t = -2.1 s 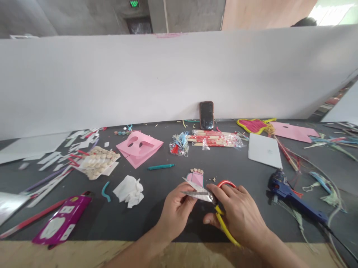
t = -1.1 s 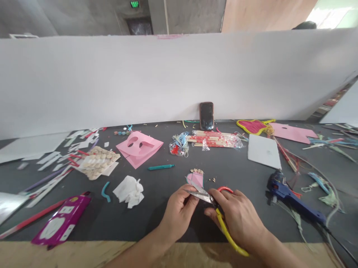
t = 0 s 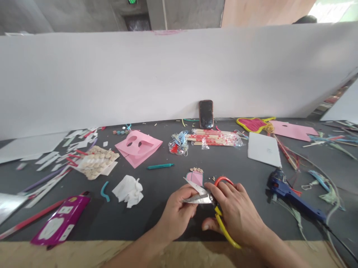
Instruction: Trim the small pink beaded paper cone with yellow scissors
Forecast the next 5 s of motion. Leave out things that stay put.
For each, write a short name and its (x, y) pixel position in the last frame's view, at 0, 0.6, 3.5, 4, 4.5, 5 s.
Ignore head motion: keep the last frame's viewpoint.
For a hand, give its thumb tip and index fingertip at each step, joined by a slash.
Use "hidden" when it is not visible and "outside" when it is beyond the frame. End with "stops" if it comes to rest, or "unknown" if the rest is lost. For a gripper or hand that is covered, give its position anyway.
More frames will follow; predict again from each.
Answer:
scissors with yellow and red handles: (215, 203) (215, 205) (233, 171) stops
left hand: (200, 197)/(199, 209) (201, 195)/(201, 208) (108, 137)/(104, 136) (118, 127)/(118, 131) (201, 177)/(201, 181) (208, 175)/(214, 177)
right hand: (204, 216)/(206, 187) (205, 211)/(209, 197) unknown

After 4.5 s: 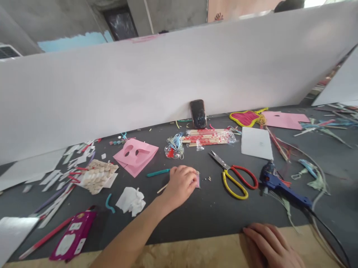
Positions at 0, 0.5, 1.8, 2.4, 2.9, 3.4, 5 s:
scissors with yellow and red handles: (227, 168) (227, 168) (227, 168) (227, 168) (227, 168) (227, 171) (222, 183)
short wooden stick: (163, 188) (163, 188) (163, 188) (167, 186) (170, 185) (198, 182) hidden
left hand: (196, 180)/(196, 183) (203, 176)/(209, 178) (208, 180)/(209, 183) (179, 176)/(185, 172) (170, 184)/(171, 188) (201, 180)/(203, 180) unknown
right hand: (251, 242)/(244, 230) (256, 246)/(246, 236) (253, 244)/(244, 234) (253, 244)/(245, 233) (267, 222)/(257, 212) (229, 182)/(230, 173) (216, 195)/(216, 174)

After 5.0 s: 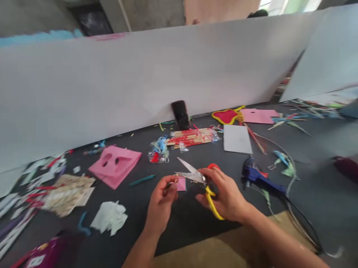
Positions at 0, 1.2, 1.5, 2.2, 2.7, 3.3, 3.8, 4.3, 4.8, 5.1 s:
scissors with yellow and red handles: (205, 181) (195, 189) stops
right hand: (199, 194)/(198, 172) (191, 202)/(190, 181) (191, 201)/(189, 182) (190, 202)/(190, 181) (189, 206)/(191, 181) (192, 200)/(193, 185) (189, 206)/(192, 181) (191, 200)/(191, 182) (191, 202)/(191, 182) (190, 208)/(191, 181)

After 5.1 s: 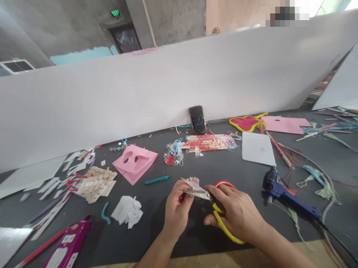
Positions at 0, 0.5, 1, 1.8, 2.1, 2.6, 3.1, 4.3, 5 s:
right hand: (205, 216)/(206, 189) (206, 211)/(206, 190) (205, 212)/(206, 189) (206, 210)/(206, 189) (208, 208)/(207, 192) (206, 216)/(207, 189) (207, 210)/(208, 193) (207, 213)/(208, 192) (206, 215)/(207, 189)

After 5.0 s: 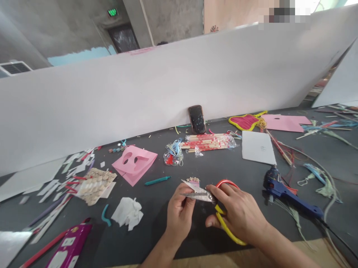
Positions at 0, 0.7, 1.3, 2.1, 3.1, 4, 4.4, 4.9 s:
right hand: (207, 216)/(208, 189) (209, 211)/(210, 194) (206, 219)/(207, 191) (206, 216)/(208, 190) (210, 209)/(208, 191) (207, 213)/(207, 190) (209, 209)/(209, 193) (206, 222)/(208, 189)

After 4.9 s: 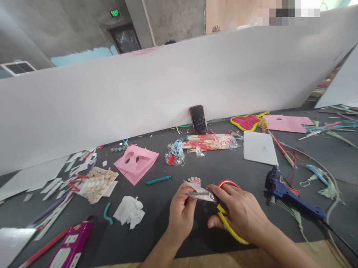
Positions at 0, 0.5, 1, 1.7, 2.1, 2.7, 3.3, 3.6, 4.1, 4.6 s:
scissors with yellow and red handles: (216, 200) (217, 204) (217, 201) (216, 202) (217, 202) (217, 203) (219, 204) (218, 202) (217, 204) (232, 176)
left hand: (195, 192)/(199, 200) (196, 193)/(197, 206) (196, 192)/(199, 202) (197, 191)/(199, 200) (197, 192)/(199, 202) (200, 194)/(202, 203) (201, 195)/(202, 204) (201, 194)/(203, 203) (199, 195)/(200, 204) (184, 181)/(187, 181)
right hand: (206, 222)/(208, 189) (208, 216)/(209, 193) (209, 212)/(210, 190) (209, 210)/(209, 191) (210, 211)/(211, 192) (211, 212)/(210, 193) (212, 211)/(212, 195) (209, 224)/(209, 192) (211, 212)/(212, 201) (229, 180)/(229, 167)

